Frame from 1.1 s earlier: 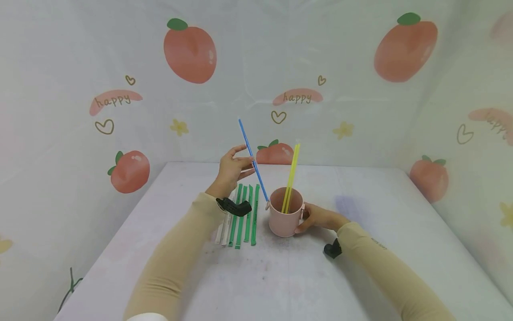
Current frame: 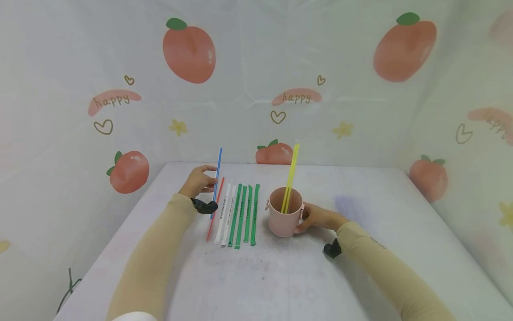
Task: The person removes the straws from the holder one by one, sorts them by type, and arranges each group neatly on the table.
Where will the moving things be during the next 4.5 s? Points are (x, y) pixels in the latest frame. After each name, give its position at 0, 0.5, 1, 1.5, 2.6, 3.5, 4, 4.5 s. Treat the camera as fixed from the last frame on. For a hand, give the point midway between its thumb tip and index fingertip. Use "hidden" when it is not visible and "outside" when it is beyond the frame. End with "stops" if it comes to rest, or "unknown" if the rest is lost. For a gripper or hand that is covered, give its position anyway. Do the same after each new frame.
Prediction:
blue straw: (217, 182) (211, 196) (211, 204) (211, 206) stops
left hand: (213, 176) (207, 187) (207, 197) stops

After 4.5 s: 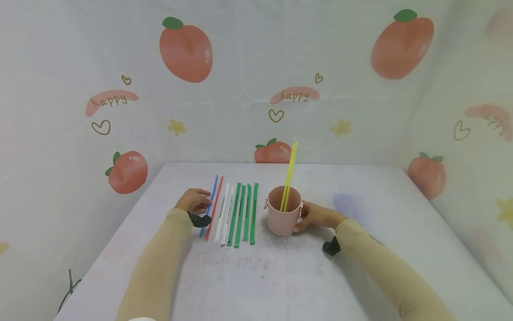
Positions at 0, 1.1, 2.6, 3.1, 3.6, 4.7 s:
left hand: (207, 200) (207, 201) (256, 172) (274, 177) (283, 181) (285, 180)

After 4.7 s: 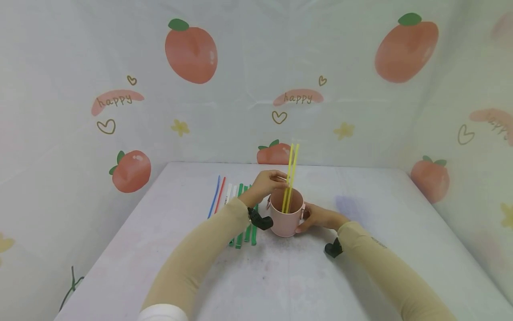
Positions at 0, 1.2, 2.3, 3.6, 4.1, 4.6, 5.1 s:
yellow straw: (289, 178) (259, 161) (238, 169) (209, 197) (205, 204) stops
left hand: (287, 181) (255, 154) (230, 159) (207, 187) (204, 195) (204, 199) (204, 200)

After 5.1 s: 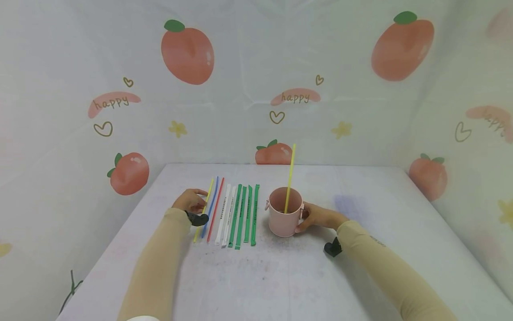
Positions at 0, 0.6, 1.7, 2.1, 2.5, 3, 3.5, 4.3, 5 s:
left hand: (203, 201) (202, 201) (202, 201) (202, 201) (202, 201) (201, 200) (200, 200) (213, 180) (261, 173)

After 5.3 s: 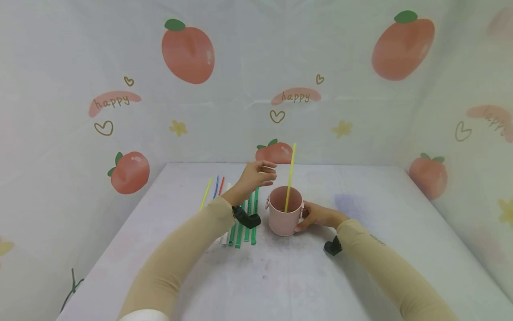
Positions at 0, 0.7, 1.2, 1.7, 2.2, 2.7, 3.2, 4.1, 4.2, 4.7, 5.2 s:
yellow straw: (290, 177) (290, 177) (291, 177) (292, 177) (286, 173) (274, 161) (258, 158) (229, 169) (225, 173) (214, 183) (204, 193)
left hand: (274, 172) (286, 177) (289, 181) (289, 182) (284, 173) (270, 150) (255, 147) (225, 161) (223, 163) (212, 174) (201, 183)

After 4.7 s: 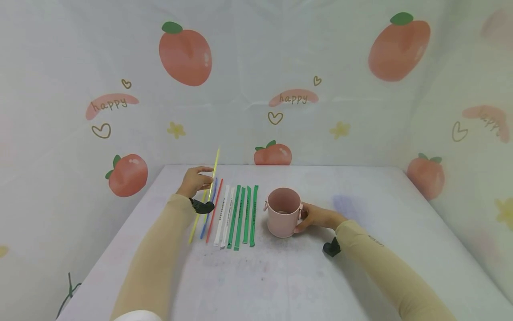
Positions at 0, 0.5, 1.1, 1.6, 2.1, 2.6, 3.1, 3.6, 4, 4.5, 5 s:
yellow straw: (212, 185) (203, 195) (194, 205) (193, 211) stops
left hand: (210, 175) (200, 185) (192, 196) (192, 202) (192, 203) (193, 204) (193, 204) (193, 204) (192, 204) (193, 201) (209, 189)

